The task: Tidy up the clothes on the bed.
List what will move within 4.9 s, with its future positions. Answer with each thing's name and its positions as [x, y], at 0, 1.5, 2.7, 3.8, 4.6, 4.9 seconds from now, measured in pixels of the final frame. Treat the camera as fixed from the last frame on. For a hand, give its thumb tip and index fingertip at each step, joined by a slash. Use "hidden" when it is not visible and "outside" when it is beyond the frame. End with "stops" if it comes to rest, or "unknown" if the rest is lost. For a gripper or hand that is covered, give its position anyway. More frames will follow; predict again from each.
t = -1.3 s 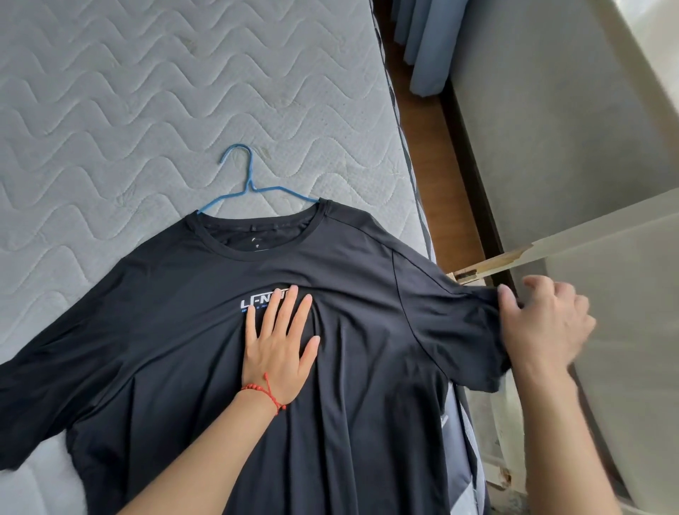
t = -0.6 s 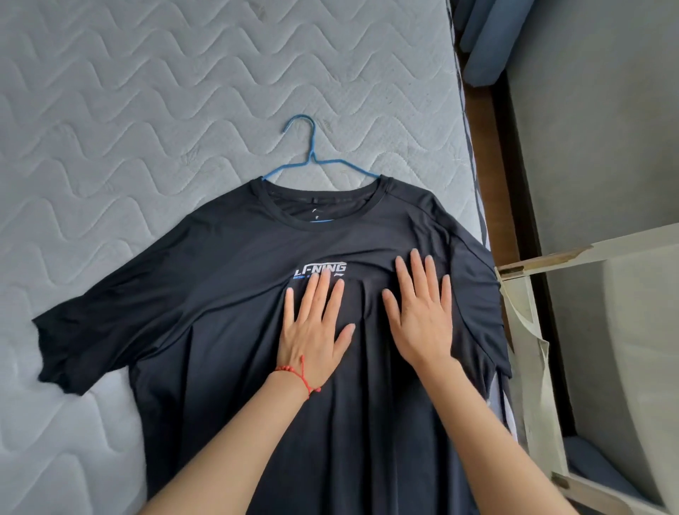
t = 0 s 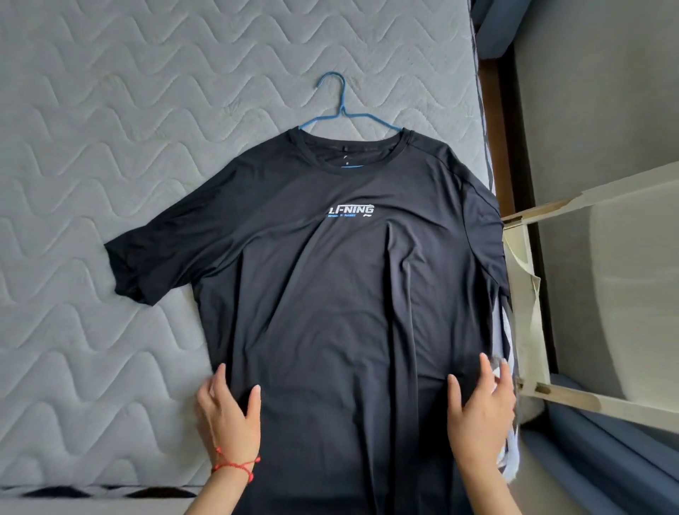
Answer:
black Li-Ning T-shirt on blue hanger: [348, 308] [347, 320] [433, 281] stops
left hand: [255, 384]/[225, 370] [182, 470]/[172, 457] outside outside outside outside
right hand: [451, 376]/[480, 362] [484, 478]/[502, 459] outside outside outside outside

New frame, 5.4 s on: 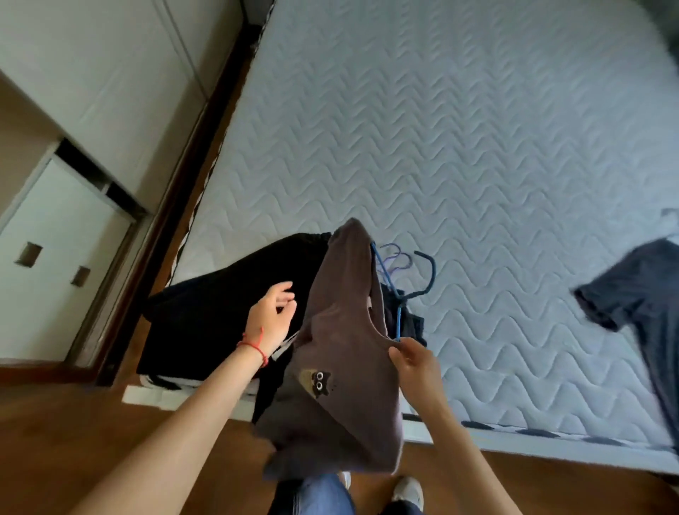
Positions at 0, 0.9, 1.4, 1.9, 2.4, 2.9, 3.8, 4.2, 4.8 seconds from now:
gray-purple cat T-shirt on blue hanger: [339, 377] outside outside outside outside [607, 308] [547, 325] [557, 325] [544, 328]
left hand: [292, 303]/[292, 287] outside outside outside outside/[664, 198] [571, 184]/[556, 193] [577, 296]/[564, 278] stops
right hand: [392, 347]/[388, 353] outside outside outside outside outside [659, 277]/[657, 270] outside [663, 295]/[666, 287]

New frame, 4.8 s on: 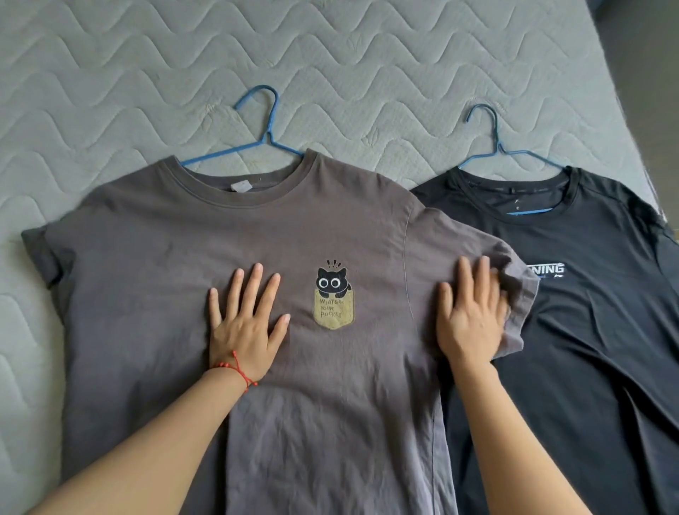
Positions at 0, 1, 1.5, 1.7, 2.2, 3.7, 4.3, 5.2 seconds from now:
gray-purple cat T-shirt on blue hanger: [260, 372] [334, 366] [344, 366] [343, 364] [348, 366] [340, 359] [323, 347] [312, 365]
left hand: [284, 315]/[273, 277] [37, 255]/[23, 229] [74, 241]/[40, 249] [6, 230]/outside outside outside [30, 264]/[33, 250] [137, 184]/[136, 189]
right hand: [441, 286]/[460, 263] [217, 282]/[238, 250] [221, 281]/[238, 248] [222, 282]/[238, 247] [221, 283]/[240, 248] [218, 284]/[239, 248] [222, 237]/[237, 223] [345, 168]/[345, 164]

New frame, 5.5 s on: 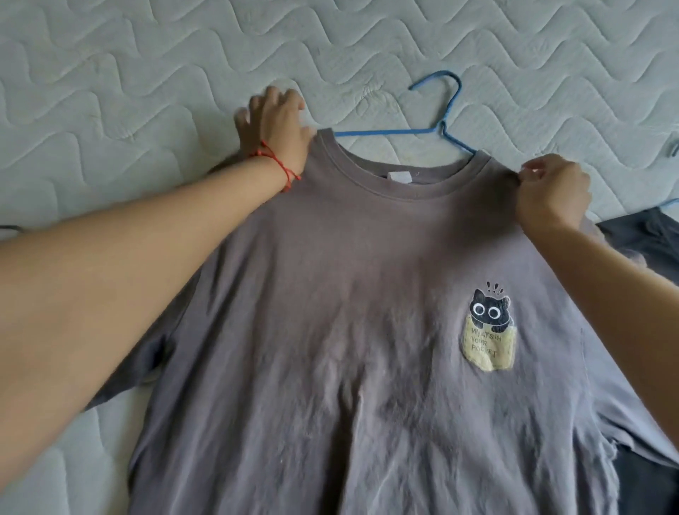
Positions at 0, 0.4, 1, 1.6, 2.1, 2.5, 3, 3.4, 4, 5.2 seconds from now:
gray-purple cat T-shirt on blue hanger: [366, 382] [367, 386] [367, 376] [400, 365] [414, 399] stops
left hand: [308, 127]/[301, 110] [350, 362]/[336, 312] outside outside outside outside outside outside outside unknown
right hand: [527, 171]/[524, 165] [434, 335]/[453, 297] outside outside outside outside outside outside outside unknown

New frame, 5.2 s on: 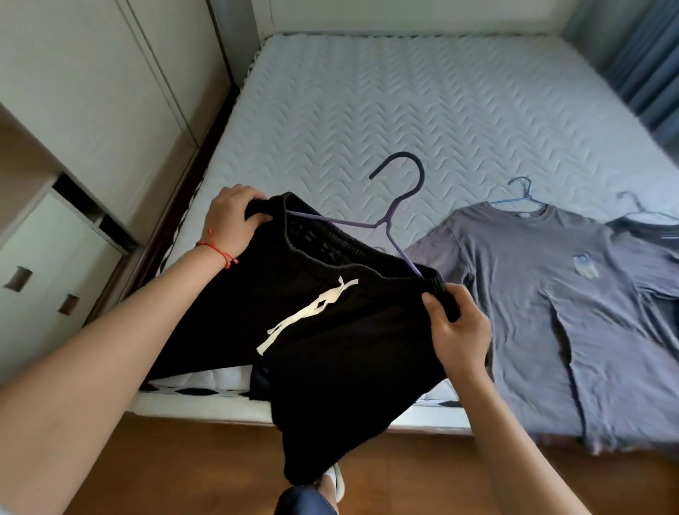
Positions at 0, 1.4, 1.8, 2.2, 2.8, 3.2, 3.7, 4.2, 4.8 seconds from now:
black drawstring pants on purple hanger: [313, 340] hidden outside [503, 300] [460, 287] [432, 257] [426, 273] [423, 285] [427, 278]

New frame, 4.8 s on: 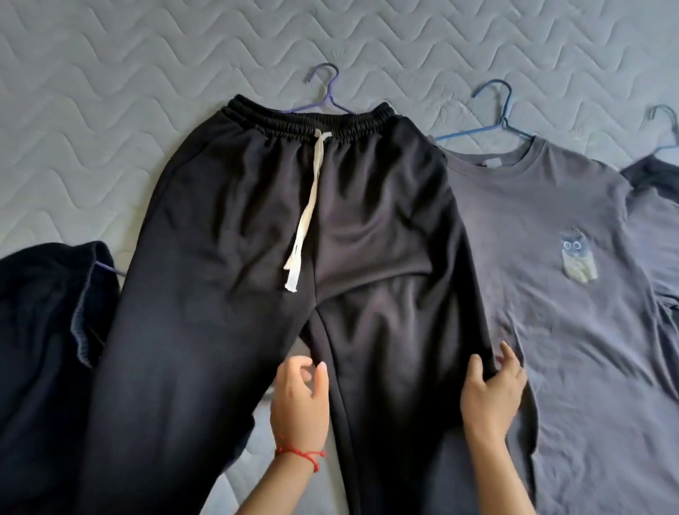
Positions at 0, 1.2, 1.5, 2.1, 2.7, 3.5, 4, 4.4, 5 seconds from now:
black drawstring pants on purple hanger: [313, 303] [298, 312] [298, 315] [297, 319] [284, 338] [269, 382] [274, 383] [258, 405] [249, 396]
left hand: [320, 358]/[316, 368] [289, 349]/[289, 369] [292, 390]/[288, 413] [66, 505]/[65, 488] outside outside outside outside [6, 482]/[16, 466]
right hand: [476, 355]/[500, 341] [458, 479]/[462, 494] [480, 479]/[496, 454] [200, 512]/outside outside outside outside outside [139, 502]/[159, 468]

